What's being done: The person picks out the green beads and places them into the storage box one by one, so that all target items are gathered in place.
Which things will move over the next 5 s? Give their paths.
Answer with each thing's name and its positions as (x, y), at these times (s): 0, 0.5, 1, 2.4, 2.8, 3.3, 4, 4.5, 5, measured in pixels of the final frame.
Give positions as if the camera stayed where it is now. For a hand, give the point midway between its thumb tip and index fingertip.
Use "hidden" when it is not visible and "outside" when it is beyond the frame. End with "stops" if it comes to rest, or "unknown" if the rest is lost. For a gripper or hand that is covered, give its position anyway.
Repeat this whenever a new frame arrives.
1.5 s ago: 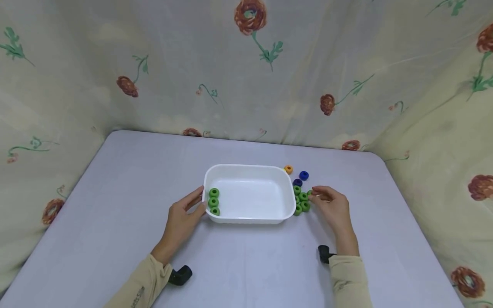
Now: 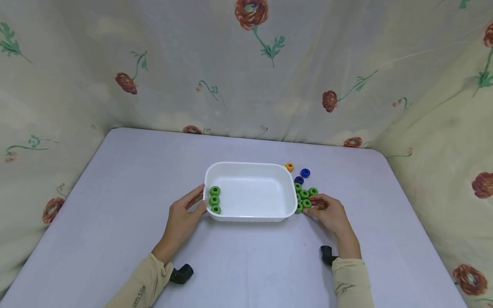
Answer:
green bead: (307, 204) (306, 203) (309, 202) (285, 185) (257, 183) (235, 183) (225, 186) (219, 183) (217, 182)
right hand: (308, 201) (308, 201) (310, 200) (288, 185) (262, 182) (240, 182) (232, 185) (230, 182) (228, 182)

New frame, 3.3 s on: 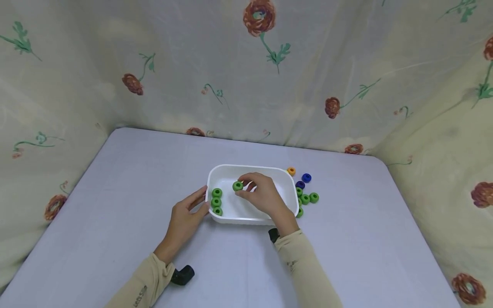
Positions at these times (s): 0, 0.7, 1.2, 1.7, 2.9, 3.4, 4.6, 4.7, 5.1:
green bead: (237, 186) (227, 189) (222, 185) stops
right hand: (243, 185) (234, 187) (232, 184) (230, 185) (299, 180) (312, 194) (302, 209) stops

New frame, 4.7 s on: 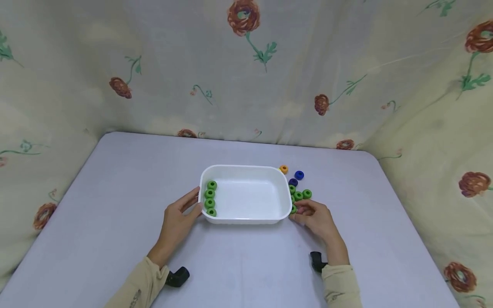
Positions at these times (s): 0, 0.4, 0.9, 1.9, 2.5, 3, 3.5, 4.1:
green bead: (293, 210) (293, 209) (293, 208) (294, 208) (294, 207) (294, 207) (294, 206) (296, 196)
right hand: (294, 207) (292, 207) (293, 207) (293, 206) (293, 206) (293, 206) (294, 204) (302, 193)

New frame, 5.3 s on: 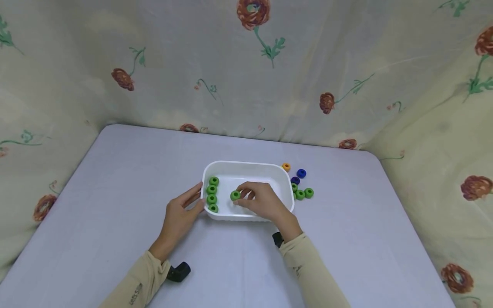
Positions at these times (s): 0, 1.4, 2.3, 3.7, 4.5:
green bead: (235, 196) (222, 208) stops
right hand: (241, 195) (231, 205) (294, 178) (312, 191) (311, 190)

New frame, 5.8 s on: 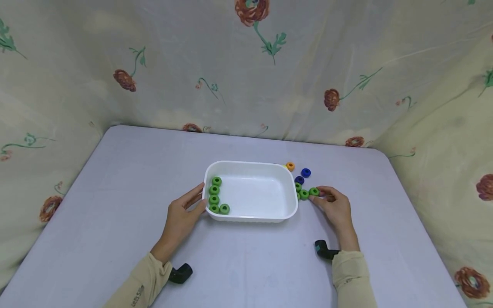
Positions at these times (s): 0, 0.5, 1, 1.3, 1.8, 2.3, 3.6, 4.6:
green bead: (313, 192) (314, 192) (315, 191) (315, 192) (316, 191) (315, 191) (319, 189) (308, 179)
right hand: (315, 190) (315, 190) (316, 189) (316, 190) (316, 190) (316, 190) (320, 186) (308, 178)

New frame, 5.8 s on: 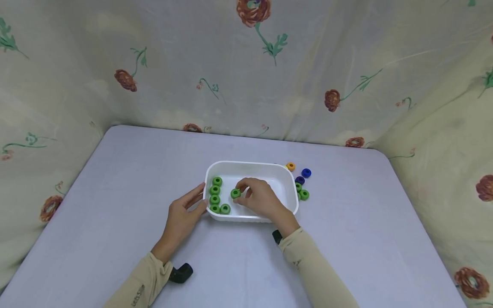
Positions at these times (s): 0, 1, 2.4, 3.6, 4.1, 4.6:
green bead: (236, 193) (228, 199) stops
right hand: (241, 193) (237, 197) (235, 199) (290, 169) (308, 175) (306, 186)

